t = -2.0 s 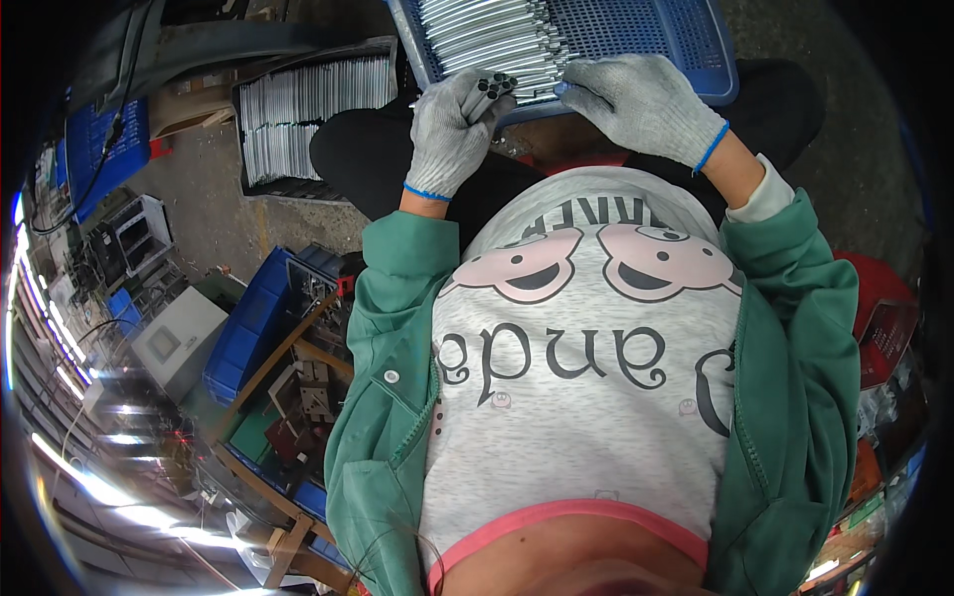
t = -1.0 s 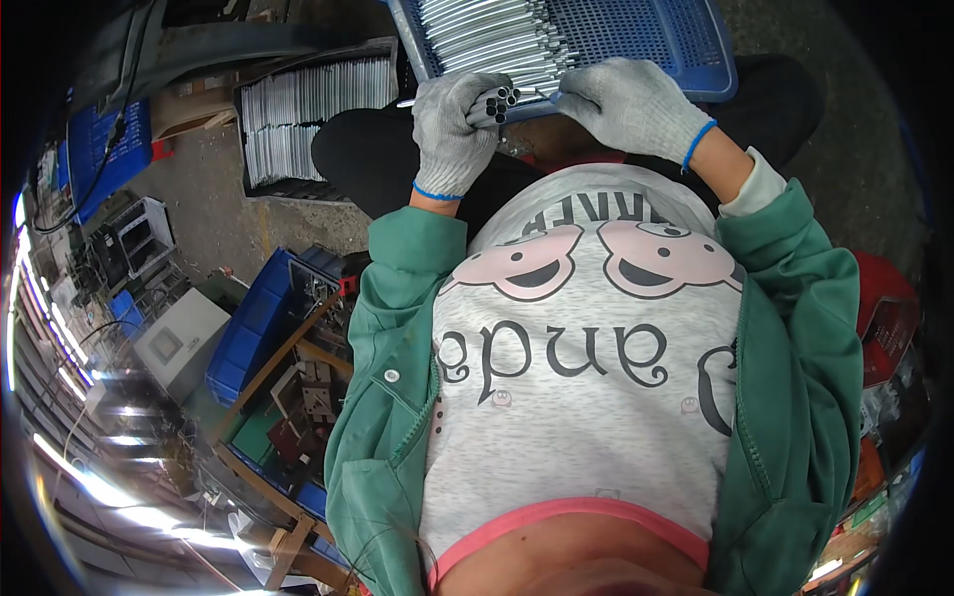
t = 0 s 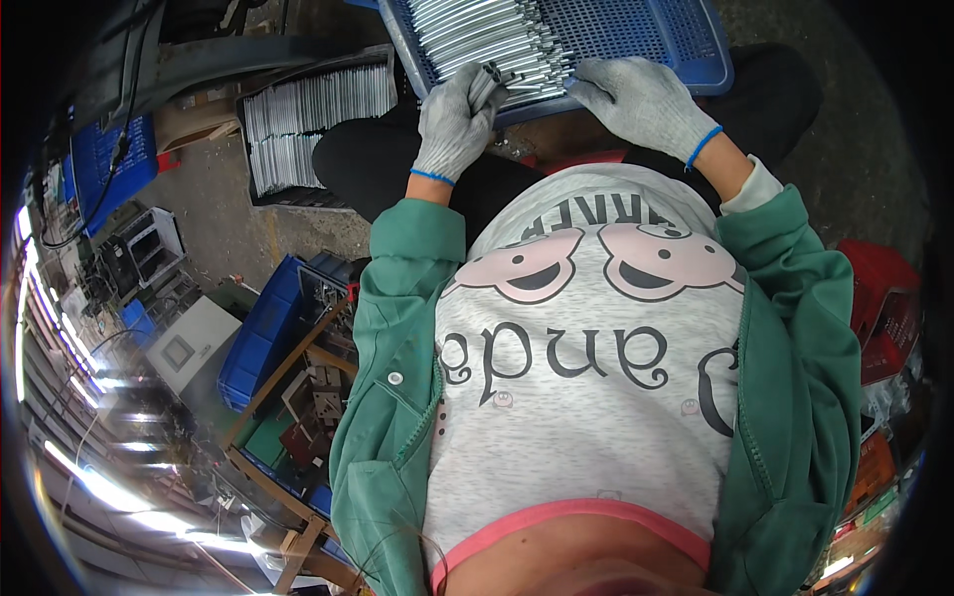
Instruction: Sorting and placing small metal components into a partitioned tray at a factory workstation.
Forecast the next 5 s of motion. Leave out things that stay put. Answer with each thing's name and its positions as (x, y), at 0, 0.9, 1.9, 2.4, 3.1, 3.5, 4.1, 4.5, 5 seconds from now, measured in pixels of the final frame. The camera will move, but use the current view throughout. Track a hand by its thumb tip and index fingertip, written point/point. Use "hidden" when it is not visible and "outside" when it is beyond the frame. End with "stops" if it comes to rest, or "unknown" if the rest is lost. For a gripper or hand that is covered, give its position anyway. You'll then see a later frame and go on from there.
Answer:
bunch of silver metal tubes: (483, 85) (481, 113) (493, 84) (485, 81) (490, 106) (492, 113) (489, 102) (503, 81) (495, 108)
left hand: (497, 97)/(488, 74) (501, 110)/(502, 91) (492, 93)/(498, 73) (490, 92)/(490, 71) (508, 110)/(503, 94) (509, 110)/(510, 90) (503, 101)/(503, 81) (494, 87)/(504, 67) (512, 102)/(522, 77)
right hand: (580, 88)/(586, 84) (571, 97)/(579, 96) (575, 72)/(583, 72) (584, 82)/(594, 79) (574, 98)/(581, 91) (574, 93)/(583, 94) (564, 87)/(571, 87) (580, 85)/(588, 82) (564, 99)/(574, 94)

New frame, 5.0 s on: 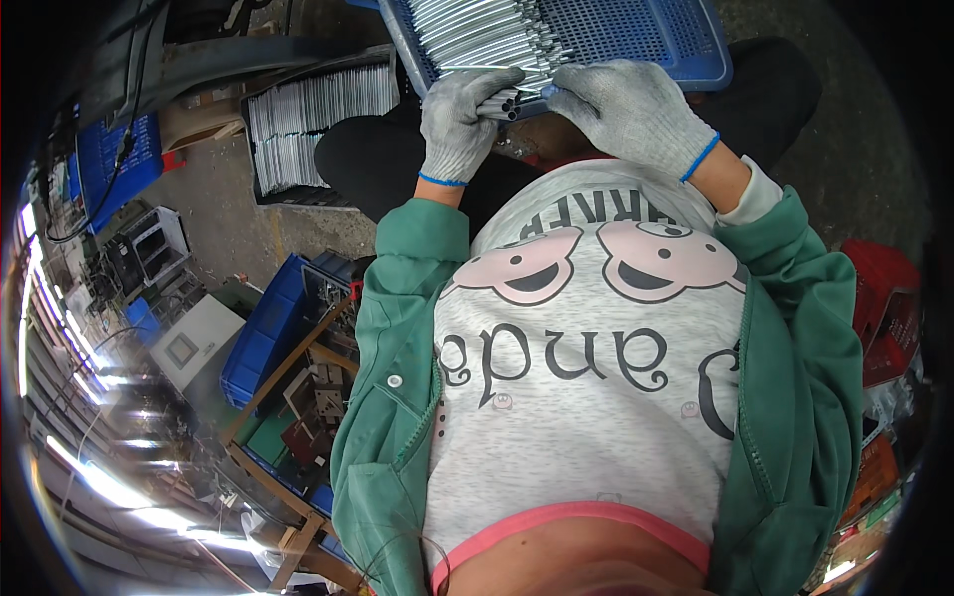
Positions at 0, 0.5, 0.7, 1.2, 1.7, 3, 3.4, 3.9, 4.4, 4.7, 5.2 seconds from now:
bunch of silver metal tubes: (493, 106) (491, 123) (494, 130) (491, 129) (497, 87) (489, 118) (488, 120) (491, 99) (489, 94) (493, 99) (490, 112)
right hand: (560, 95)/(571, 91) (565, 99)/(576, 95) (564, 88)/(576, 91) (561, 93)/(567, 91) (575, 79)/(582, 74) (561, 83)/(570, 81) (560, 81)/(565, 80) (563, 74)/(571, 74) (569, 90)/(575, 85) (565, 90)/(572, 85) (570, 85)/(582, 88)

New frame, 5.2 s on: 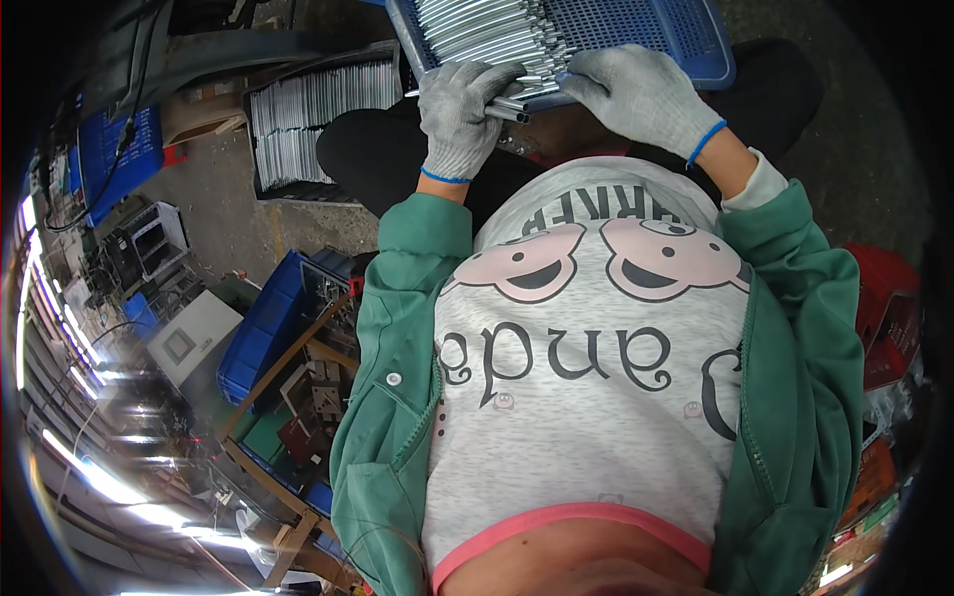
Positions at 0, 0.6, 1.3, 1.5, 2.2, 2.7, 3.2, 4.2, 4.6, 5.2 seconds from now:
bunch of silver metal tubes: (493, 107) (492, 112) (496, 83) (493, 88) (497, 94) (494, 110) (489, 110) (498, 79) (498, 89) (494, 98)
left hand: (522, 89)/(519, 70) (523, 91)/(517, 75) (491, 82)/(504, 56) (489, 87)/(505, 55) (496, 91)/(515, 61) (524, 89)/(520, 65) (518, 89)/(520, 70) (503, 85)/(508, 63) (511, 95)/(514, 72) (520, 91)/(516, 76)

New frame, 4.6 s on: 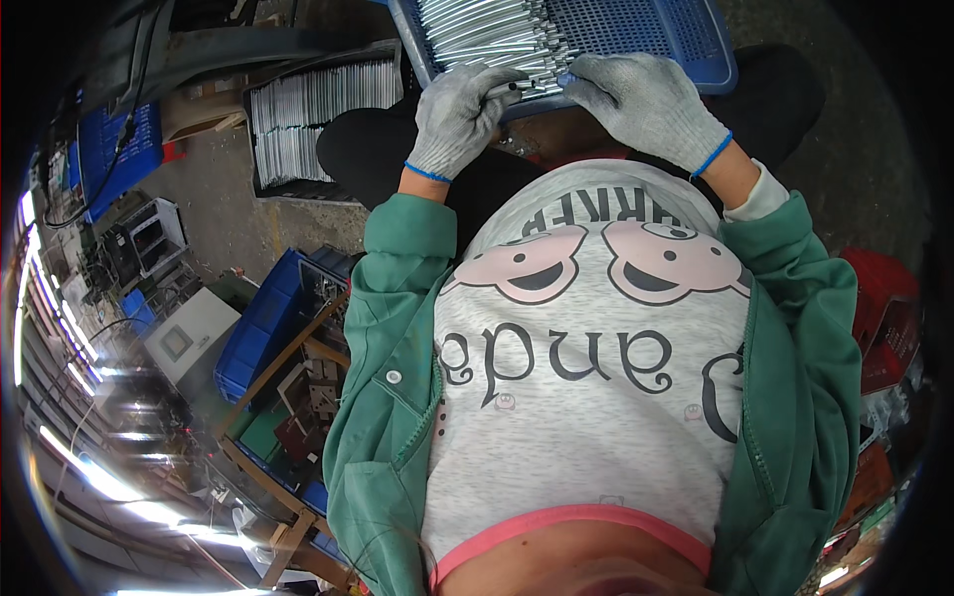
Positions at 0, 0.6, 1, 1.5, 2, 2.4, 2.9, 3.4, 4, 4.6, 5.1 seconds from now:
blue perforated plastic basket: (572, 22) (572, 22) (572, 22) (572, 22) (572, 22) (572, 22) (572, 22) (572, 22) (548, 5) outside outside
bunch of silver metal tubes: (499, 89) (495, 99) (495, 101) (496, 84) (501, 81) (488, 94) (481, 97) (482, 98) hidden hidden hidden
left hand: (513, 96)/(516, 73) (522, 92)/(517, 77) (521, 92)/(516, 80) (496, 85)/(508, 65) (512, 88)/(509, 72) (521, 100)/(516, 86) (520, 94)/(516, 81) (519, 96)/(516, 82) (534, 85)/(527, 53) (512, 59)/(503, 13) (508, 38)/outside
right hand: (578, 88)/(585, 76) (577, 86)/(584, 80) (571, 80)/(580, 81) (584, 79)/(591, 75) (585, 89)/(591, 81) (580, 89)/(584, 78) (575, 88)/(580, 82) (571, 91)/(577, 87) (625, 102)/(631, 104) (627, 103)/(634, 106) (622, 58)/(628, 75)

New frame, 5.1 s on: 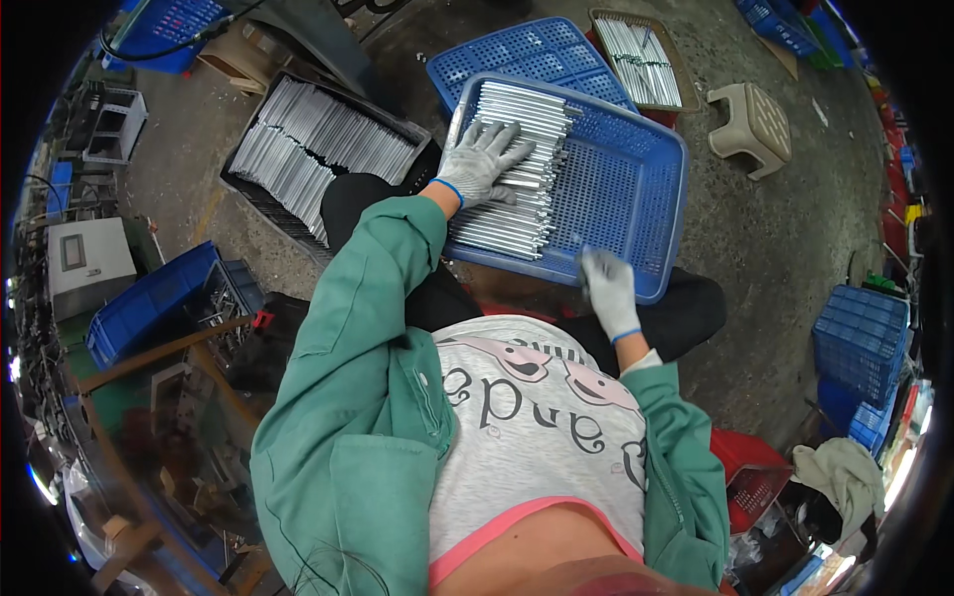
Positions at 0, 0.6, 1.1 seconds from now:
blue perforated plastic basket: (566, 183) (583, 187) (616, 191)
left hand: (510, 191)/(529, 146) (554, 203)/(559, 135) (305, 187)/(317, 200)
right hand: (585, 253)/(581, 265) (604, 113)/(591, 116) (657, 148)/(646, 155)

